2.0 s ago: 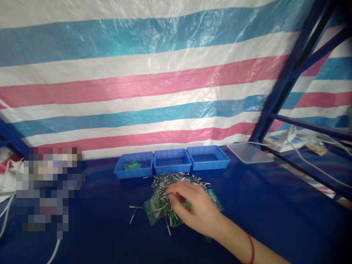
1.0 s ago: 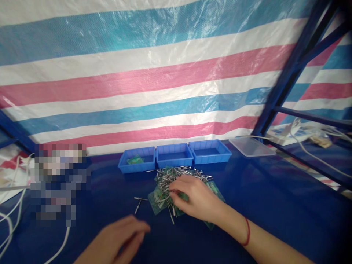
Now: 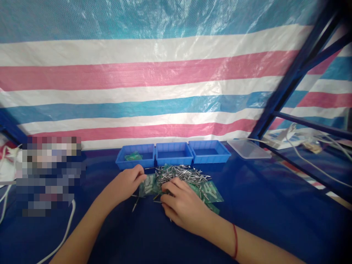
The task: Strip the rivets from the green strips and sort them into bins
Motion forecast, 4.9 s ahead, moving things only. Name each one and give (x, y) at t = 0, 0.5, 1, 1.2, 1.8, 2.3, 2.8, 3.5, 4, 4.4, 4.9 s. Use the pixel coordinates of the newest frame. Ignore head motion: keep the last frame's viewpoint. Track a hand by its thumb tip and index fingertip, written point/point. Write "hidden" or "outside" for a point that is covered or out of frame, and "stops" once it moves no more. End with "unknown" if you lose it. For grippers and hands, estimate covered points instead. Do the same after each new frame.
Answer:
small green plastic packet: (149, 185) (166, 172) (168, 171) (169, 173) (136, 151) (144, 156) (144, 156) (144, 156) (144, 156) (144, 156) hidden
small green plastic packet: hidden hidden hidden hidden (159, 187) (159, 187) (159, 185) (168, 171) (170, 168) (170, 173) (134, 156)
left hand: (145, 175)/(142, 181) (159, 167)/(157, 173) (162, 168)/(163, 173) (162, 169)/(163, 172) (134, 153)/(130, 152) (144, 164)/(144, 168) (154, 171)/(153, 180) (158, 168)/(160, 177) (162, 172)/(165, 171) (161, 173)/(162, 170) (138, 159)/(139, 158)
right hand: (164, 205)/(164, 205) (178, 174)/(177, 175) (179, 170)/(174, 171) (179, 170)/(174, 170) (177, 179)/(174, 170) (183, 181)/(178, 184) (184, 178)/(179, 180) (179, 172)/(178, 179) (180, 170)/(179, 172) (178, 174)/(177, 171) (179, 175)/(178, 170)

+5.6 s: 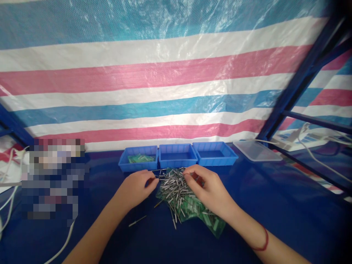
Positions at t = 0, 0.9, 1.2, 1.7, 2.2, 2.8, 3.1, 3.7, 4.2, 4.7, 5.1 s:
small green plastic packet: (163, 194) (164, 193) (162, 190) (163, 173) (172, 178) (172, 177) (174, 182) (141, 159) stops
left hand: (157, 179)/(154, 184) (160, 194)/(157, 197) (157, 186)/(155, 192) (153, 172)/(152, 176) (163, 177)/(164, 175) (166, 178)/(169, 178) (167, 177)/(171, 176) (149, 162)/(149, 160) (158, 174)/(162, 172) (173, 212)/(169, 206) (168, 206)/(169, 207)
right hand: (188, 176)/(184, 180) (184, 188)/(182, 194) (184, 190)/(183, 197) (180, 188)/(177, 185) (181, 176)/(183, 189) (182, 177)/(179, 179) (183, 175)/(180, 178) (181, 183)/(178, 180) (181, 225)/(179, 217) (183, 190)/(181, 194) (183, 186)/(181, 190)

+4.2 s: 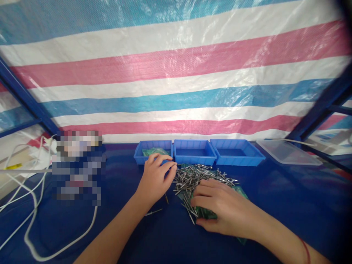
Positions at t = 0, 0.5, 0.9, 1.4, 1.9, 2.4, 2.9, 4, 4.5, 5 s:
small green plastic packet: hidden hidden hidden (188, 201) (188, 201) (189, 197) (189, 181) (193, 173) (159, 149) (160, 150)
left hand: (175, 168)/(178, 166) (191, 208)/(187, 202) (184, 201)/(185, 202) (178, 195)/(180, 197) (183, 205)/(179, 197) (188, 195)/(187, 197) (181, 171)/(180, 176) (186, 174)/(188, 171) (157, 154)/(158, 150) (173, 165)/(175, 161)
right hand: (198, 222)/(196, 213) (201, 186)/(198, 190) (202, 183)/(199, 186) (200, 188)/(198, 192) (198, 191)/(197, 195) (199, 191)/(198, 196) (194, 193)/(200, 194) (204, 177)/(197, 167) (206, 174)/(201, 164) (214, 233)/(212, 216)

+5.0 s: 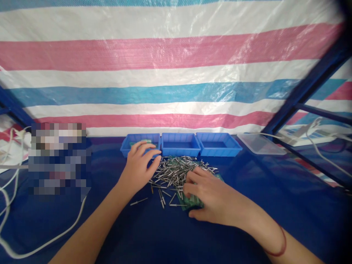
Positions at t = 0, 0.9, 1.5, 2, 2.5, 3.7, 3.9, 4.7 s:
small green plastic packet: (195, 198) (183, 164) (179, 161) (139, 141) (144, 143) (144, 143) (144, 143) hidden
small green plastic packet: (215, 210) (215, 210) (215, 210) (215, 210) (218, 210) (178, 158) (178, 160) (141, 136)
left hand: (159, 157)/(161, 154) (175, 169)/(176, 175) (171, 160)/(174, 158) (133, 142)/(133, 137) (140, 146)/(139, 141) (168, 160)/(169, 163) (168, 160)/(170, 162) (136, 140)/(133, 135)
right hand: (194, 216)/(193, 202) (191, 160)/(187, 161) (190, 163)/(185, 161) (188, 163)/(187, 154) (219, 220)/(218, 200) (188, 157)/(188, 160) (188, 157)/(187, 160) (194, 154)/(195, 149)

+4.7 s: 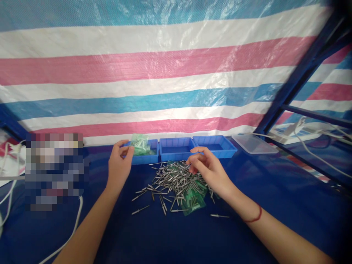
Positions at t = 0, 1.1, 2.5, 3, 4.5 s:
small green plastic packet: (140, 144) (144, 149) (144, 149) (144, 149) hidden
small green plastic packet: (218, 188) (218, 188) (180, 162) (183, 167) (142, 150)
silver rivet: (219, 216) (202, 213) hidden hidden hidden
left hand: (135, 148)/(132, 143) (170, 217)/(166, 178) (172, 166)/(174, 173) (174, 170)/(176, 170) (131, 151)/(133, 146)
right hand: (192, 159)/(192, 153) (208, 217)/(202, 218) (190, 163)/(189, 164) (192, 163)/(194, 169) (195, 168)/(193, 170)

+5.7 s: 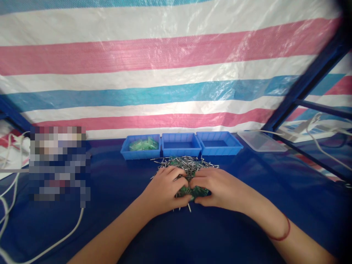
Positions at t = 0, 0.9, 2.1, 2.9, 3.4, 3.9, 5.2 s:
small green plastic packet: (186, 191) (184, 161) (183, 162) (144, 146) stops
small green plastic packet: (201, 191) (201, 191) (201, 191) (200, 186) (202, 181) (200, 176) (191, 165)
left hand: (192, 199)/(187, 190) (175, 165)/(175, 169) (171, 161)/(172, 157) (142, 147)/(143, 144) (175, 170)/(180, 169) (177, 172)/(182, 172) (178, 169)/(181, 169)
right hand: (198, 200)/(197, 195) (197, 161)/(197, 168) (196, 163)/(195, 155) (204, 197)/(213, 193) (207, 193)/(208, 184) (207, 183)/(201, 175) (199, 161)/(196, 162)

